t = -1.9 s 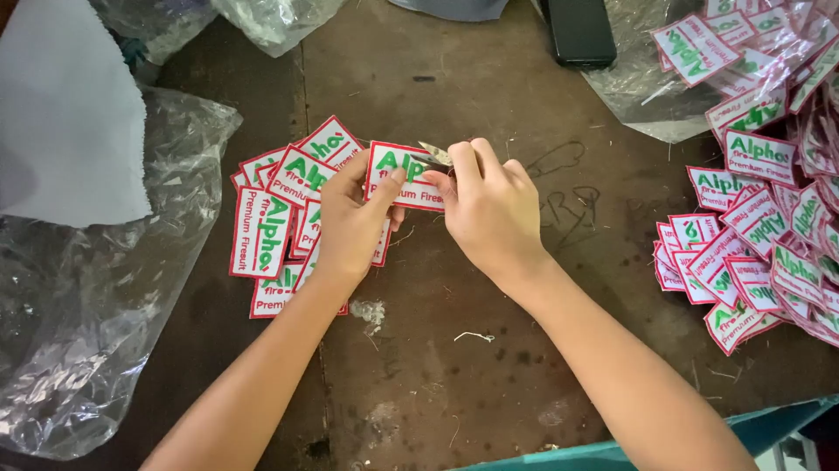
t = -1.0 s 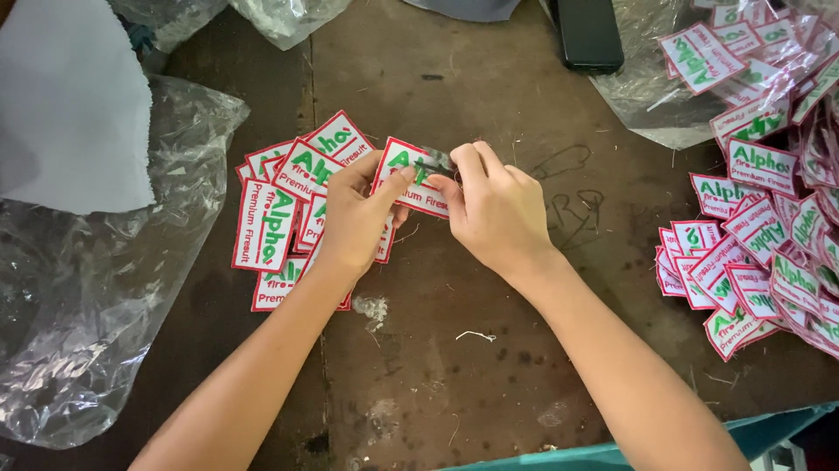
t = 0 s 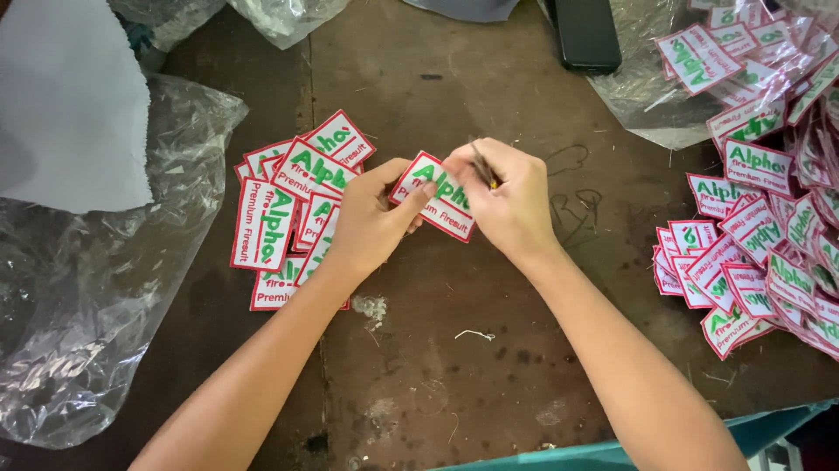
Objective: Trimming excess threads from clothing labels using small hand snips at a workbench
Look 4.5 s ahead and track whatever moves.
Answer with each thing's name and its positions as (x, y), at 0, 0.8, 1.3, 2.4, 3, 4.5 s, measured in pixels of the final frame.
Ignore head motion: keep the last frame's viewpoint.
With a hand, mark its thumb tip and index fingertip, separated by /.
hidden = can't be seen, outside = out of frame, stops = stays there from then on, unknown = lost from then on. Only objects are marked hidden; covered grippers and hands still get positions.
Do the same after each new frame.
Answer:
small metal thread snips: (484, 167) (429, 175) (431, 170) (428, 165) (458, 146) (439, 165)
red-bordered Alpha label: (437, 196) (417, 142) (427, 139) (423, 125) (420, 133) (430, 148)
left hand: (431, 189)/(430, 178) (383, 155)/(388, 149) (394, 159)/(396, 150) (399, 161)/(407, 153) (394, 160)/(402, 150) (394, 166)/(406, 163)
right hand: (451, 161)/(450, 176) (422, 193)/(445, 174) (422, 193)/(445, 178) (424, 187)/(445, 171) (460, 162)/(466, 155) (435, 182)/(456, 167)

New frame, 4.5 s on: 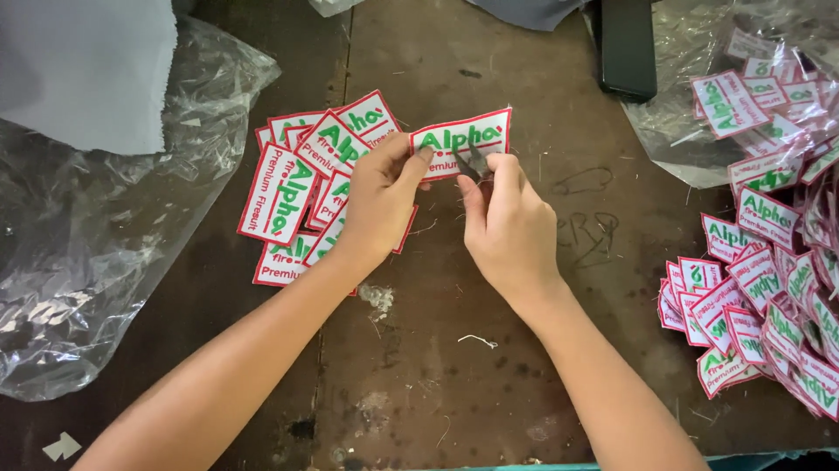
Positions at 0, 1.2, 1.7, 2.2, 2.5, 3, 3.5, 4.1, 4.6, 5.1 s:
left hand: (421, 156)/(434, 156) (432, 150)/(436, 136) (433, 157)/(436, 135) (438, 156)/(440, 136) (434, 157)/(434, 134) (432, 156)/(432, 134) (431, 158)/(431, 134) (431, 148)/(434, 131) (434, 150)/(439, 134) (436, 149)/(442, 134)

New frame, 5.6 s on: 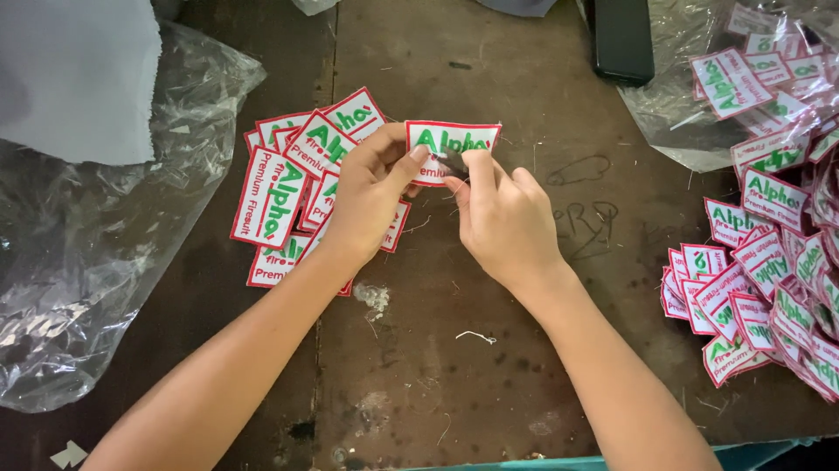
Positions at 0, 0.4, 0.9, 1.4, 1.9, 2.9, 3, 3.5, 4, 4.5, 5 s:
small metal thread snips: (454, 162) (454, 166) (481, 146) (463, 161) (454, 166) (455, 161) (453, 162) (450, 163) (451, 163) (457, 161) (459, 163)
red-bordered Alpha label: (451, 153) (451, 154) (439, 140) (442, 137) (446, 142) (449, 140) (450, 141) (445, 139) (450, 142) (451, 136) (455, 136)
left hand: (423, 148)/(432, 135) (423, 148)/(432, 136) (404, 146)/(408, 131) (419, 148)/(413, 127) (424, 152)/(418, 130) (425, 150)/(427, 137) (430, 148)/(433, 137) (431, 147)/(433, 135) (431, 152)/(432, 141) (428, 147)/(431, 131) (426, 152)/(429, 138)
right hand: (447, 181)/(468, 167) (444, 179)/(466, 167) (476, 162)/(490, 156) (450, 176)/(471, 163) (442, 184)/(463, 171) (445, 178)/(468, 164) (447, 181)/(465, 169) (445, 184)/(462, 170) (451, 181)/(464, 175) (449, 179)/(469, 168) (449, 179)/(472, 167)

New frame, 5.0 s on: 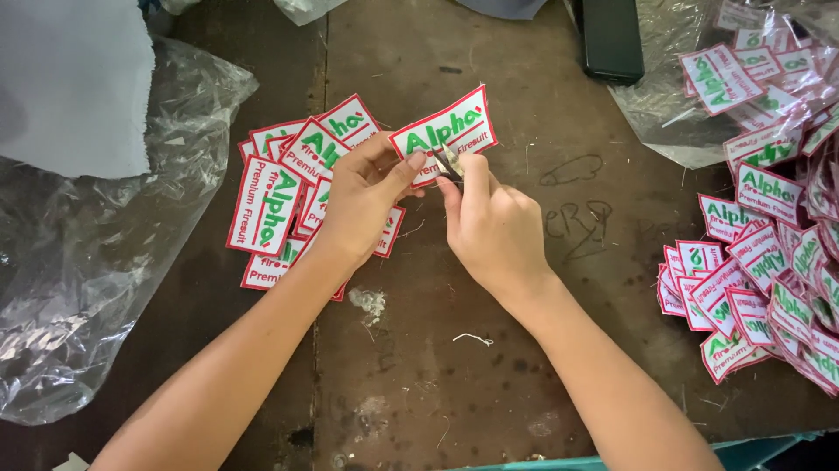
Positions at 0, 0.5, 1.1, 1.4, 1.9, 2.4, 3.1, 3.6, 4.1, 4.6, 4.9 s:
small metal thread snips: (448, 164) (448, 165) (445, 162) (443, 164) (453, 156) (448, 158) (448, 158) (445, 162) (443, 161) (458, 157) (466, 151)
red-bordered Alpha label: (444, 137) (447, 140) (441, 138) (442, 141) (442, 137) (437, 135) (437, 136) (438, 139) (437, 137) (439, 137) (424, 144)
left hand: (416, 154)/(420, 141) (421, 160)/(424, 149) (420, 156)/(425, 143) (420, 159)/(423, 147) (421, 153)/(424, 140) (412, 150)/(416, 137) (415, 149)/(416, 132) (418, 158)/(421, 145) (417, 158)/(418, 146) (410, 156)/(412, 144) (406, 150)/(401, 130)
right hand: (439, 180)/(462, 167) (439, 181)/(462, 168) (441, 183)/(455, 172) (436, 184)/(456, 173) (455, 172)/(458, 170) (439, 176)/(461, 163) (438, 177)/(462, 162) (439, 181)/(454, 170) (436, 182)/(456, 171) (453, 172)/(460, 167) (457, 167)/(474, 160)

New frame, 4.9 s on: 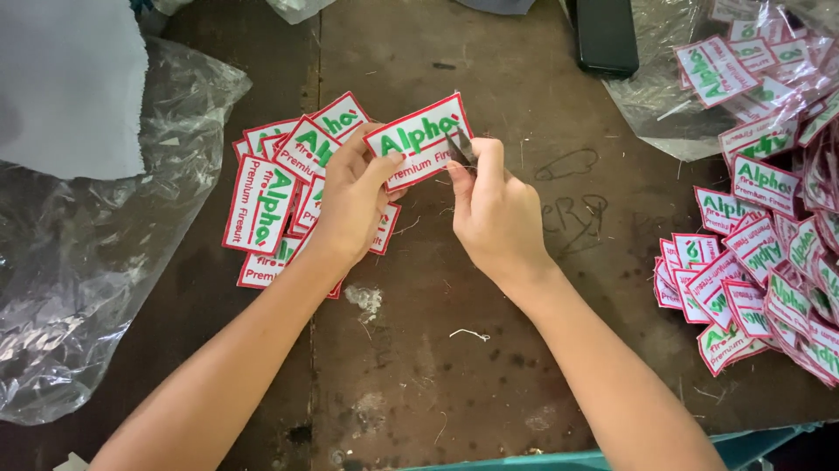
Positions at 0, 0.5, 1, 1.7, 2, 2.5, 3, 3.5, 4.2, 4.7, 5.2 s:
small metal thread snips: (461, 149) (500, 138) (492, 164) (497, 161) (500, 156) (513, 145) (530, 130) (534, 127) (520, 124) (515, 128) (510, 130)
red-bordered Alpha label: (419, 143) (429, 140) (426, 147) (432, 144) (434, 146) (440, 143) (426, 142) (415, 128) (325, 171) stops
red-bordered Alpha label: (717, 287) (717, 287) (717, 287) (717, 287) (717, 287) (717, 287) (717, 287) (717, 287) (717, 287) (717, 287) (713, 259)
left hand: (401, 149)/(396, 129) (399, 146)/(404, 132) (430, 158)/(413, 134) (388, 137)/(409, 139) (380, 132)/(415, 135) (406, 145)/(414, 130) (388, 156)/(392, 146) (380, 149)/(384, 134) (281, 125)/(280, 84) (680, 311)/(671, 283) (686, 305)/(684, 254)
right hand: (453, 165)/(470, 158) (490, 139)/(491, 142) (457, 150)/(462, 175) (471, 143)/(469, 169) (475, 143)/(469, 171) (493, 135)/(474, 162) (517, 119)/(486, 139) (523, 117)/(494, 141) (511, 109)/(486, 136) (505, 118)/(487, 139) (502, 121)/(484, 142)

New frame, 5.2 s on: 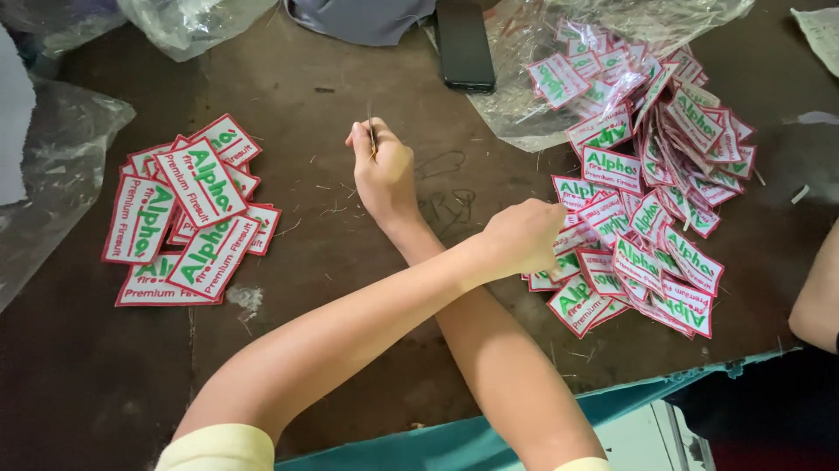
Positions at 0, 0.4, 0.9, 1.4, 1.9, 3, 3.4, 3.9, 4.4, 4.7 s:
small metal thread snips: (371, 136) (377, 137) (392, 131) (381, 150) (321, 143) (323, 151) (320, 152) (324, 146) (328, 143) (351, 128)
red-bordered Alpha label: (572, 235) (566, 184) (310, 124) (318, 145) (310, 128) (318, 133) (326, 137) (341, 147) stops
left hand: (557, 279)/(552, 235) (535, 193)/(541, 182) (318, 159)/(316, 151) (286, 142)/(306, 149) (286, 145)/(294, 133) (273, 153)/(290, 141) (283, 156)/(294, 140) (303, 162)/(315, 149) stops
right hand: (360, 128)/(352, 149) (365, 125)/(358, 147) (381, 118)/(353, 143) (346, 145)/(352, 156) (324, 155)/(324, 126) (325, 167)/(337, 136) (327, 169)/(335, 138) (325, 168)/(342, 143) (326, 164)/(344, 144) (344, 146)/(364, 136)

